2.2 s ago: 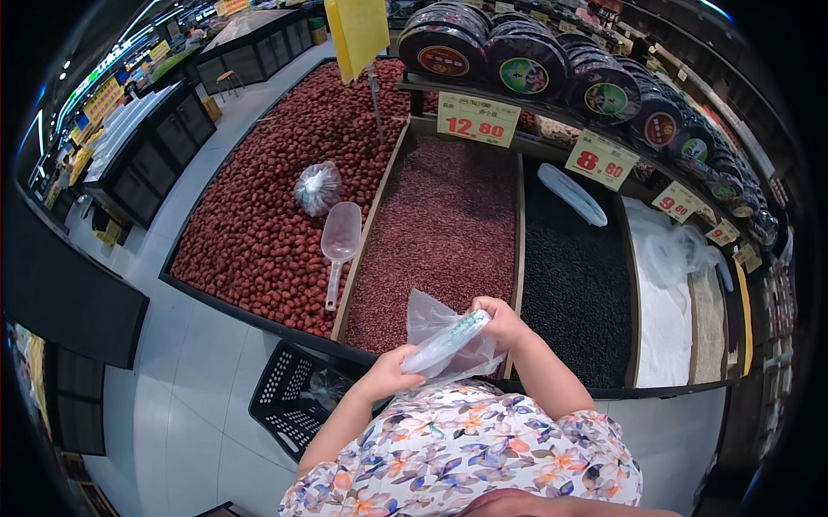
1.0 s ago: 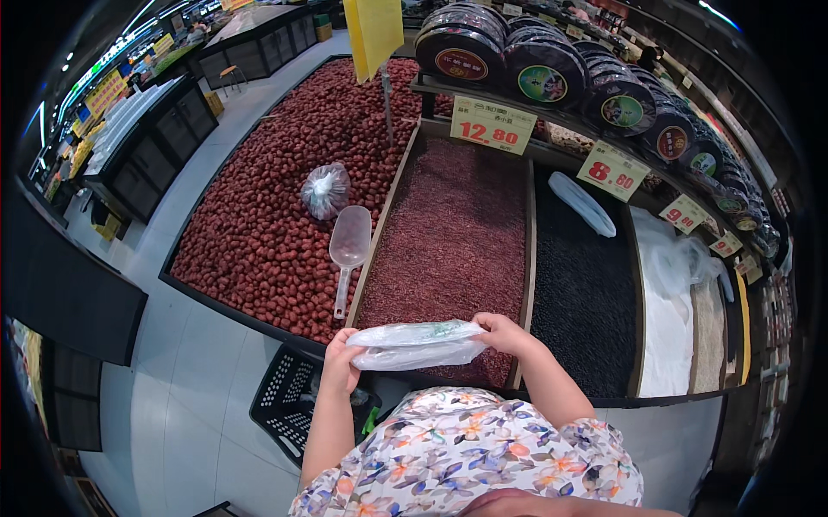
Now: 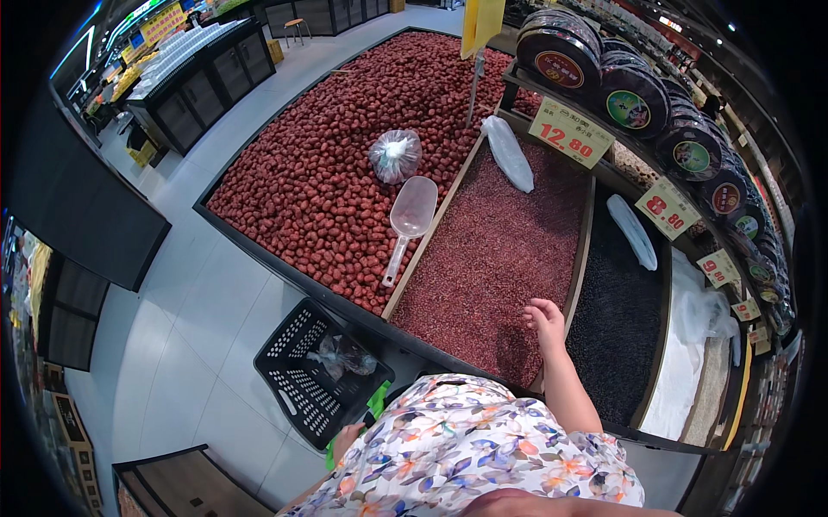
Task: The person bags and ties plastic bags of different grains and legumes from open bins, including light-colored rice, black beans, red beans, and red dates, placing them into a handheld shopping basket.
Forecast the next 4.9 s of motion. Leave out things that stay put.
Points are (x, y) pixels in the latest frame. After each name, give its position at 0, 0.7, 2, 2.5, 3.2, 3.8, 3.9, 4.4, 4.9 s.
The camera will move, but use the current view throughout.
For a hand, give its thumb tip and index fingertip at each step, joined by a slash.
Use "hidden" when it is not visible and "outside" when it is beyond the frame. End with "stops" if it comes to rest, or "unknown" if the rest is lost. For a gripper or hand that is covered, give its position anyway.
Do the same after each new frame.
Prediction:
black shopping basket with green handle: (321, 372) (287, 359) (320, 368) (320, 368) (262, 333) hidden hidden hidden hidden
clear plastic scoop: (410, 217) (410, 217) (410, 217) (410, 217) (410, 217) (417, 220) (420, 222) (430, 201) (499, 246)
left hand: (367, 431)/(362, 422) (325, 390)/(312, 392) outside (476, 443)/(529, 444) (309, 355)/(307, 367) unknown
right hand: (533, 304)/(532, 298) (539, 326)/(551, 306) (533, 329)/(548, 307) (537, 330)/(553, 309) (413, 217)/(421, 187) (399, 205)/(432, 186) (396, 238)/(416, 224) (428, 225)/(432, 221) (490, 265)/(496, 255)

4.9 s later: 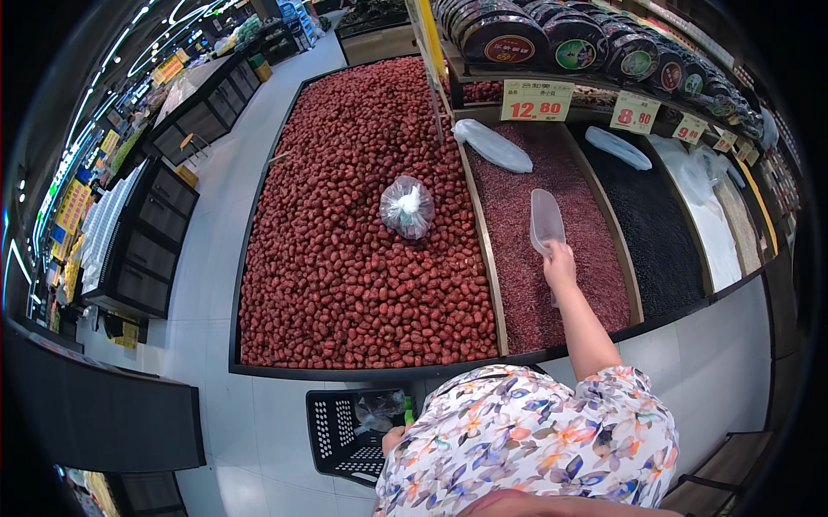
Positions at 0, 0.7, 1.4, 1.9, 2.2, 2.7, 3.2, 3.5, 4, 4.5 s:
clear plastic scoop: (547, 231) (525, 244) stops
plastic bag of red dates: (406, 208) (407, 208) (457, 315) (462, 353) (459, 354) (459, 352) (448, 351) (458, 343) (450, 337) (436, 329)
right hand: (547, 251)/(547, 240) (419, 212)/(417, 195) (461, 281)/(459, 281) (464, 340)/(462, 340) (465, 340)/(452, 335) (461, 333)/(450, 327) (459, 328)/(444, 313) (470, 311)/(466, 313) (504, 268)/(493, 224) (469, 267)/(467, 266)

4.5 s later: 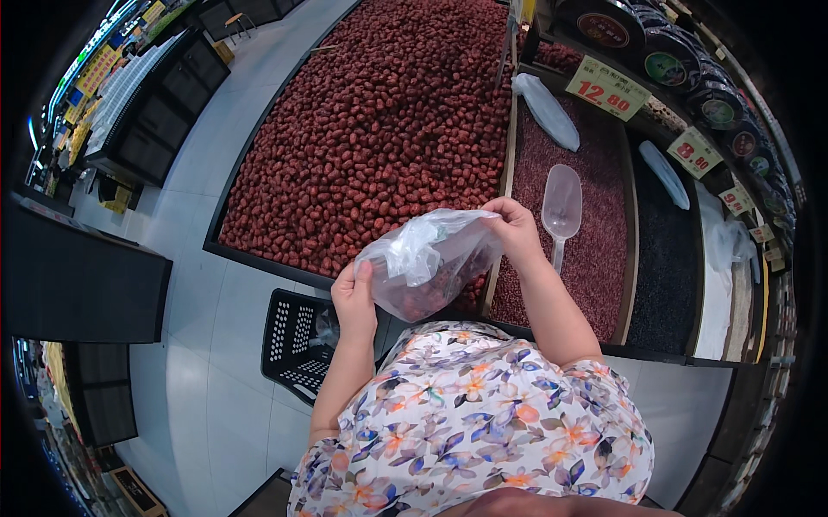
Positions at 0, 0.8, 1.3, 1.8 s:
plastic bag of red dates: (427, 262) (428, 245) (436, 252) (435, 232)
left hand: (368, 260)/(379, 257) (410, 279)/(413, 273) (405, 273)/(410, 264) (403, 266)/(392, 239)
right hand: (483, 212)/(481, 211) (436, 257)/(442, 197) (453, 289)/(458, 270) (442, 242)/(422, 227)

